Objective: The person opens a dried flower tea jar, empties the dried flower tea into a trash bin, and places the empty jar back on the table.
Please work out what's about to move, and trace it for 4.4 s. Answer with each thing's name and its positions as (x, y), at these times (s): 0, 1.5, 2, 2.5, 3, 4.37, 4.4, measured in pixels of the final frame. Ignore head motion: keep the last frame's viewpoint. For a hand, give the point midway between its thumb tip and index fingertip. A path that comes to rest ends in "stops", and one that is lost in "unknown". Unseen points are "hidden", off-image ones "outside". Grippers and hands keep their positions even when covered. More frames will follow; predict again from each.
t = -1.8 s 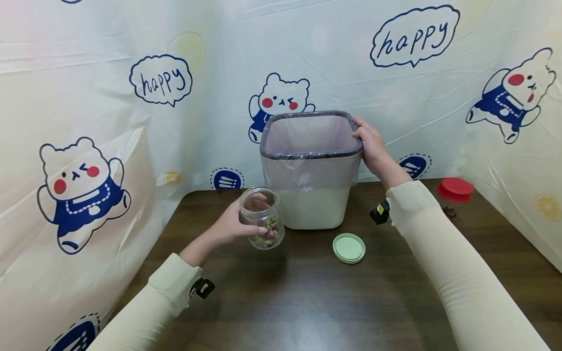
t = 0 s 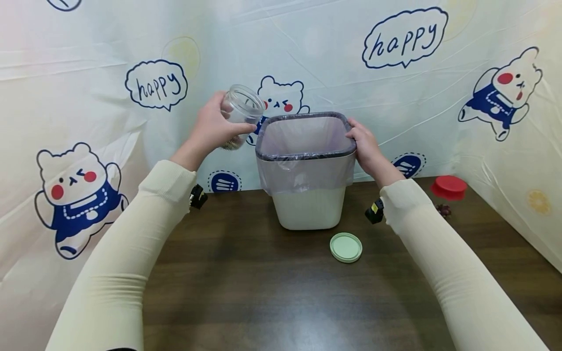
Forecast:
clear open glass jar: (237, 117) (263, 116) (264, 115) (266, 114) (267, 113) stops
left hand: (237, 110) (260, 116) (260, 117) (263, 119) (264, 120) stops

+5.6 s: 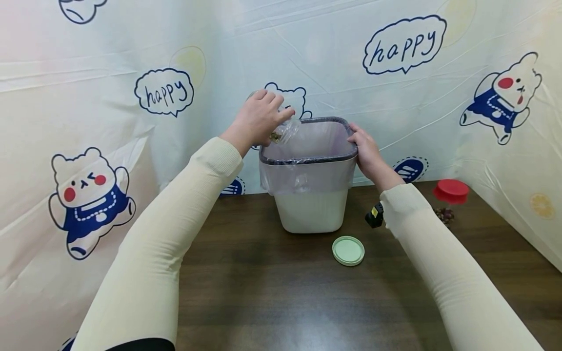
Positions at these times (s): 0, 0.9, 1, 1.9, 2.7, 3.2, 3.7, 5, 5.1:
clear open glass jar: (275, 118) (277, 118) (277, 118) (279, 118) (284, 116) (286, 117) (291, 123) (285, 106) (282, 101)
left hand: (272, 127) (273, 124) (274, 123) (279, 122) (287, 115) (289, 117) (290, 122) (289, 104) (287, 100)

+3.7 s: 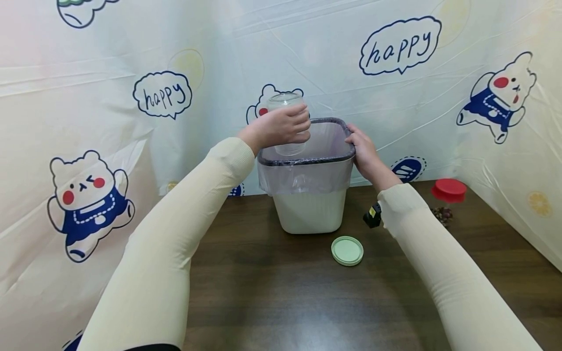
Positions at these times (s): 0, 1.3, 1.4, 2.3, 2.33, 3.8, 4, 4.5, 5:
clear open glass jar: (288, 124) (282, 107) (279, 102) (260, 98) (258, 97) (219, 130) (216, 137) (214, 156) (210, 171)
left hand: (288, 123) (286, 105) (284, 101) (256, 93) (255, 93) (212, 117) (210, 125) (206, 144) (202, 161)

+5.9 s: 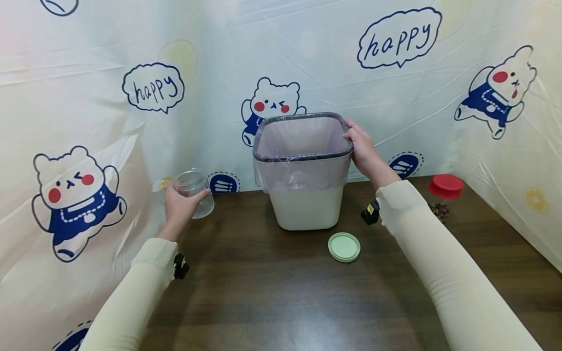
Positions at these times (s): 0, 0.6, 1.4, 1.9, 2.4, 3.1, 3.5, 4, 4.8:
clear open glass jar: (194, 193) (190, 207) (192, 217) (191, 221) (190, 223) stops
left hand: (185, 185) (180, 199) (180, 209) (180, 215) (178, 217) (175, 214) (174, 209) (175, 200) (211, 195)
right hand: (337, 126) (337, 126) (336, 126) (337, 126) (337, 126) (338, 125) (342, 123) (351, 120) (383, 117)

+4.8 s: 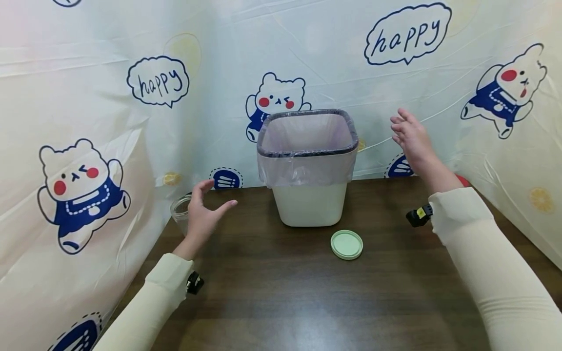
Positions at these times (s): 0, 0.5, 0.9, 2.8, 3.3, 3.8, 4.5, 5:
red-lidded jar of dried flower tea: (461, 183) (461, 183) (461, 183) (435, 203) (428, 209) (415, 217) (385, 238) (366, 247)
left hand: (215, 191) (238, 176) (243, 157) (254, 151) unknown
right hand: (390, 114) (420, 119) (455, 131) (440, 185) (431, 190) (416, 199) (383, 215) (362, 226)

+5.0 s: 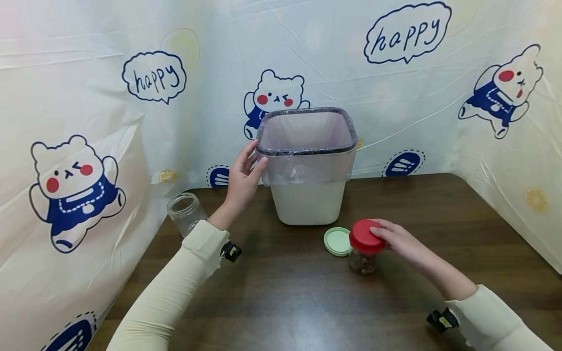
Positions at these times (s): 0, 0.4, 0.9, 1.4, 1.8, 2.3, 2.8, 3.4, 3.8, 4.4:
red-lidded jar of dried flower tea: (365, 247) (349, 255) (333, 260) (318, 256) (313, 255) stops
right hand: (361, 225) (342, 234) (323, 238) (307, 237) (304, 234) (304, 229) (303, 228) (295, 240) stops

